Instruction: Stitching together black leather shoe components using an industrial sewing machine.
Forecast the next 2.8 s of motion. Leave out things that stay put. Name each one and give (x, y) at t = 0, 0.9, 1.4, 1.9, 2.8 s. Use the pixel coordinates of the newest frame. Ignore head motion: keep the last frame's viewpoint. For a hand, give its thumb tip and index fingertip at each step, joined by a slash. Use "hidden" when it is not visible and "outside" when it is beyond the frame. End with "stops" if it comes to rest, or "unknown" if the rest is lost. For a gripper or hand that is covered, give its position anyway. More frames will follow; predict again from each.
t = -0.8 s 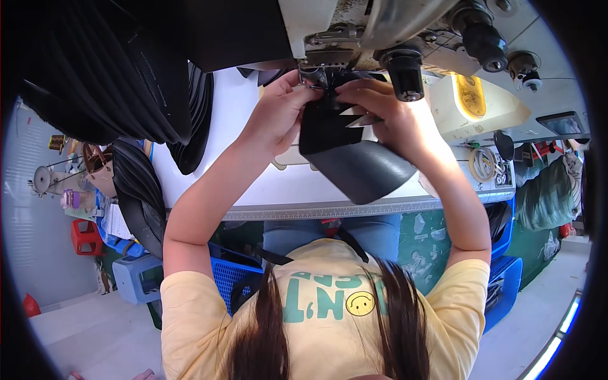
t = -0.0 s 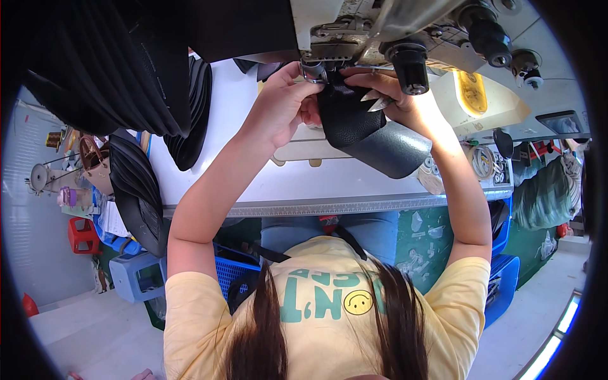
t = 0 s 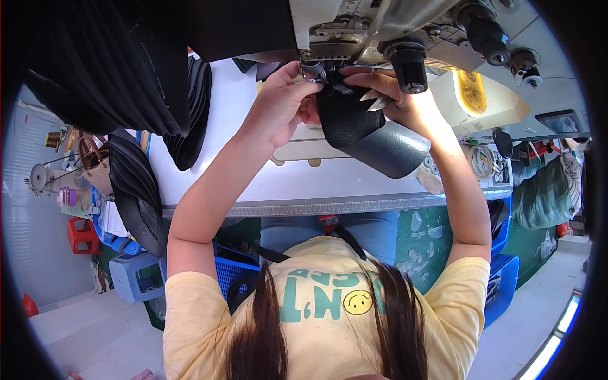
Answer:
black leather shoe upper: (367, 131) (383, 157) (107, 249) hidden hidden
small metal thread snips: (380, 100) (422, 168) (342, 173) (351, 169) (359, 168)
left hand: (317, 81)/(318, 74) (332, 143)/(325, 112) (30, 225)/(29, 210) unknown
right hand: (370, 94)/(347, 80) (386, 159)/(382, 145) (330, 190)/(329, 182) (335, 180)/(329, 177) (341, 177)/(335, 174)

